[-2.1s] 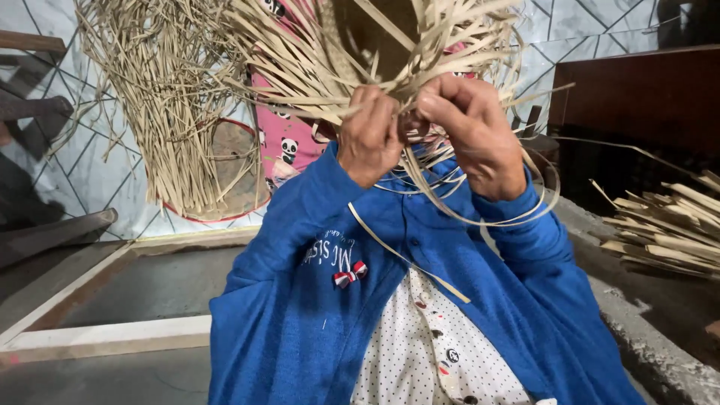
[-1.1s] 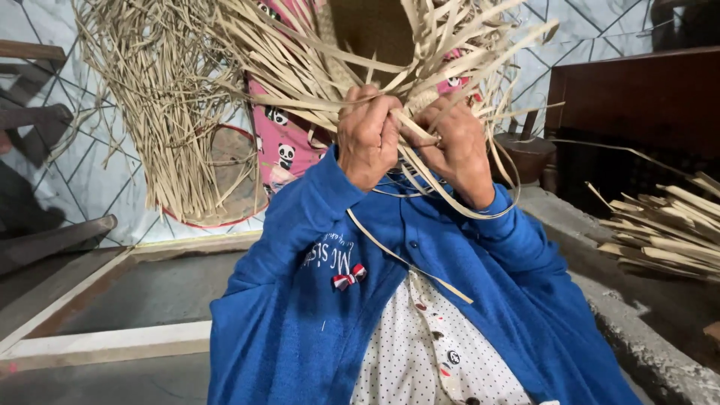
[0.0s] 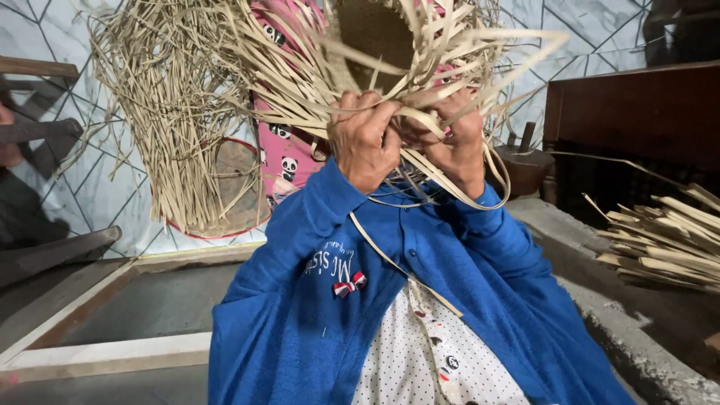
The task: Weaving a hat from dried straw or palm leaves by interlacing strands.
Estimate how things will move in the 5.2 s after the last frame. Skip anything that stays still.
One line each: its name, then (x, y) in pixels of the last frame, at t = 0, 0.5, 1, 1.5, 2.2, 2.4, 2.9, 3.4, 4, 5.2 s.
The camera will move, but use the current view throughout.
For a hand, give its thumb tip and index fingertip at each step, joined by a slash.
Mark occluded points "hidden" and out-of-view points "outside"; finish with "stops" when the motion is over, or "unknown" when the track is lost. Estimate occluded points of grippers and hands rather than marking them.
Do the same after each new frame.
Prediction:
partly woven straw hat with loose strands: (379, 65) (382, 60) (383, 62) (381, 60) (387, 53) (389, 51) (383, 65) (392, 61) (384, 51) (385, 48)
left hand: (387, 120)/(400, 108) (401, 118)/(402, 107) (413, 116)/(408, 119) (399, 121)/(404, 111) (403, 104)/(404, 106) (406, 106)/(405, 109) (388, 56)/(386, 70) (385, 10)/outside (404, 88)/(382, 75) (396, 92)/(384, 82)
right hand: (411, 114)/(405, 105) (433, 135)/(441, 135) (420, 135)/(419, 123) (430, 110)/(427, 100) (448, 210)/(454, 189) (399, 179)/(415, 130) (408, 149)/(416, 105) (402, 156)/(418, 106) (412, 147)/(413, 105) (416, 89)/(430, 88)

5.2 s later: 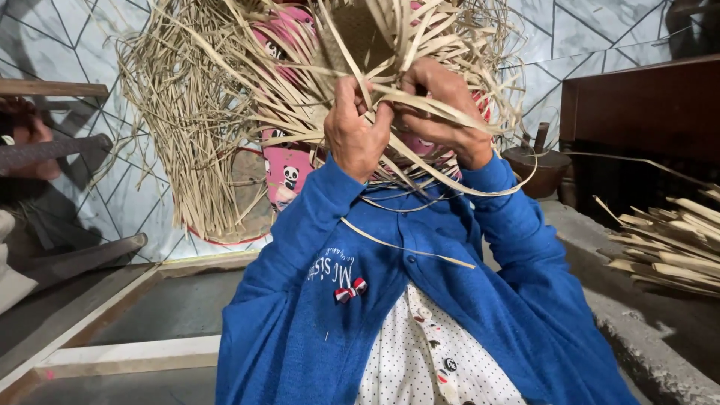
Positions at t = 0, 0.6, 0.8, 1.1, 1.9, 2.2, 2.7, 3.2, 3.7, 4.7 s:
partly woven straw hat with loose strands: (368, 62) (374, 68) (376, 68) (370, 70) (353, 87) (352, 85) (354, 78) (341, 75) (337, 79) (350, 67)
left hand: (382, 103)/(368, 94) (403, 105)/(390, 115) (413, 112)/(393, 110) (363, 107)/(366, 104) (305, 154)/(310, 153) (283, 113)/(257, 95) (170, 25)/(117, 28) (349, 120)/(337, 127) (334, 123)/(337, 133) (371, 112)/(366, 114)
right hand: (400, 100)/(413, 99) (515, 220)/(534, 223) (491, 218)/(517, 200) (390, 168)/(415, 104) (384, 173)/(394, 166) (385, 172)/(393, 173) (378, 163)/(387, 172) (365, 167)/(377, 161) (372, 200)/(375, 155) (653, 144)/(659, 123)

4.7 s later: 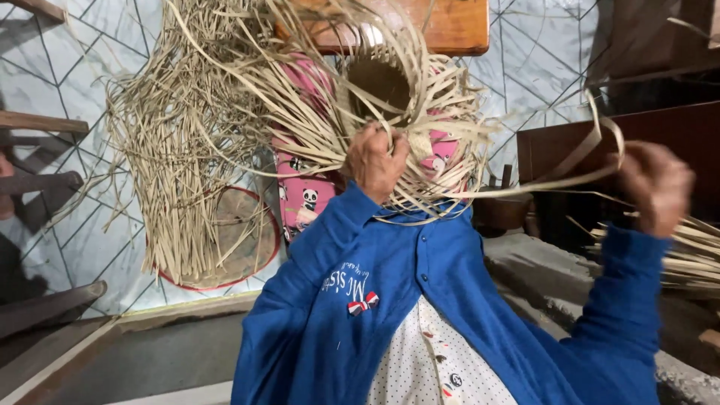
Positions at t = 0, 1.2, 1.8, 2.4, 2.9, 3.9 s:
partly woven straw hat with loose strands: (380, 104) (373, 107) (359, 109) (369, 113) (365, 105) (372, 113)
left hand: (402, 138)/(397, 141) (391, 164)/(402, 140) (372, 145)/(348, 165) (366, 156)/(359, 165) (365, 160)/(366, 168) (389, 163)/(385, 163)

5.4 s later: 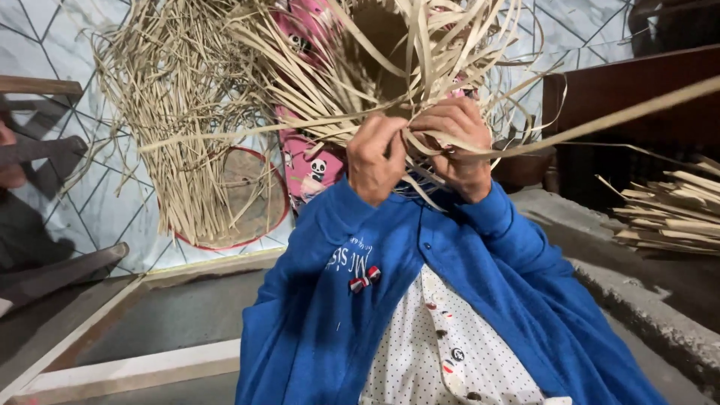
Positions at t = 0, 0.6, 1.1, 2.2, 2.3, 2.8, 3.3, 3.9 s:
partly woven straw hat with loose strands: (385, 68) (390, 77) (395, 90) (393, 111) (396, 110) (399, 111) (407, 113) (417, 111)
left hand: (394, 127)/(405, 126) (392, 117)/(406, 119) (410, 133)/(410, 130) (404, 135)/(411, 119) (407, 134)/(412, 117) (411, 135)/(419, 136) (415, 137)/(423, 118) (424, 127)/(425, 119)
right hand: (411, 135)/(408, 125) (412, 151)/(413, 144) (418, 138)/(420, 146) (426, 153)/(434, 154) (442, 155)/(452, 161) (442, 139)/(443, 130) (443, 130)/(447, 115) (452, 131)/(456, 109)

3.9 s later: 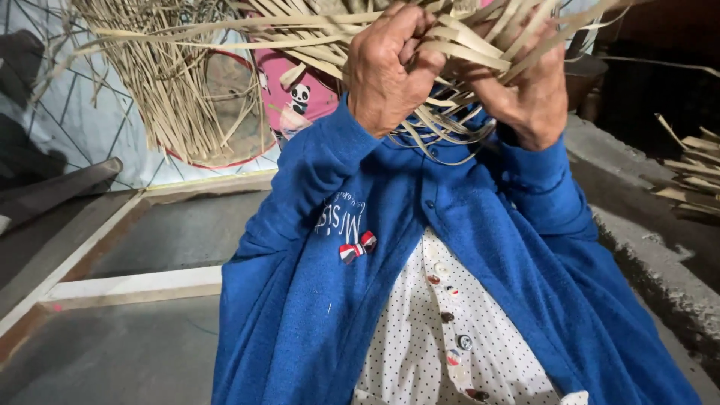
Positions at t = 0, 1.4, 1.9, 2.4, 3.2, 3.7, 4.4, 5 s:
partly woven straw hat with loose strands: (414, 17) outside outside outside outside outside outside outside
left hand: (423, 47)/(425, 33) outside outside outside outside outside/(407, 6) outside outside
right hand: (465, 54)/(475, 16) (423, 56)/outside (411, 72)/(411, 19) (451, 81)/(432, 38) outside outside (404, 272)/(389, 254) outside

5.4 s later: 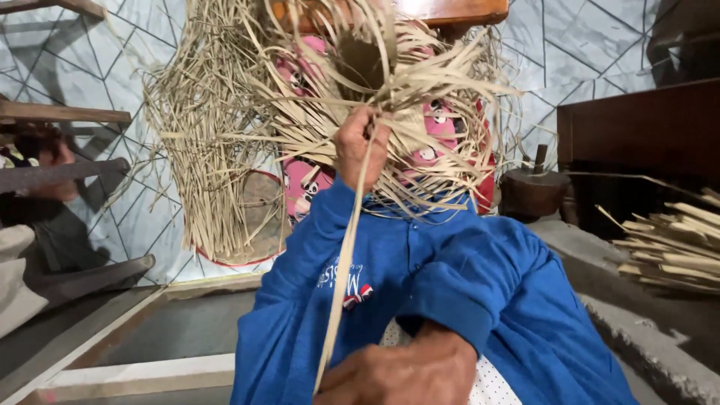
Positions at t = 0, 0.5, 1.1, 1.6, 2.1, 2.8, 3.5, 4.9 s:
partly woven straw hat with loose strands: (369, 88) (357, 88) (370, 85) (364, 91) (366, 102) (373, 110) (372, 118) (369, 117)
left hand: (381, 119)/(386, 125) (367, 117)/(377, 112) (218, 145)/(189, 150) (372, 120)/(365, 134) (370, 141)/(370, 149) (368, 146)/(375, 145) (375, 143)/(377, 149) (378, 147)/(381, 149)
right hand: (361, 382)/(335, 399) (719, 310)/(672, 269) (390, 161)/(390, 145) (399, 146)/(395, 129) (386, 149)/(384, 132) (385, 174)/(379, 166) (390, 157)/(398, 154) (389, 146)/(393, 138)

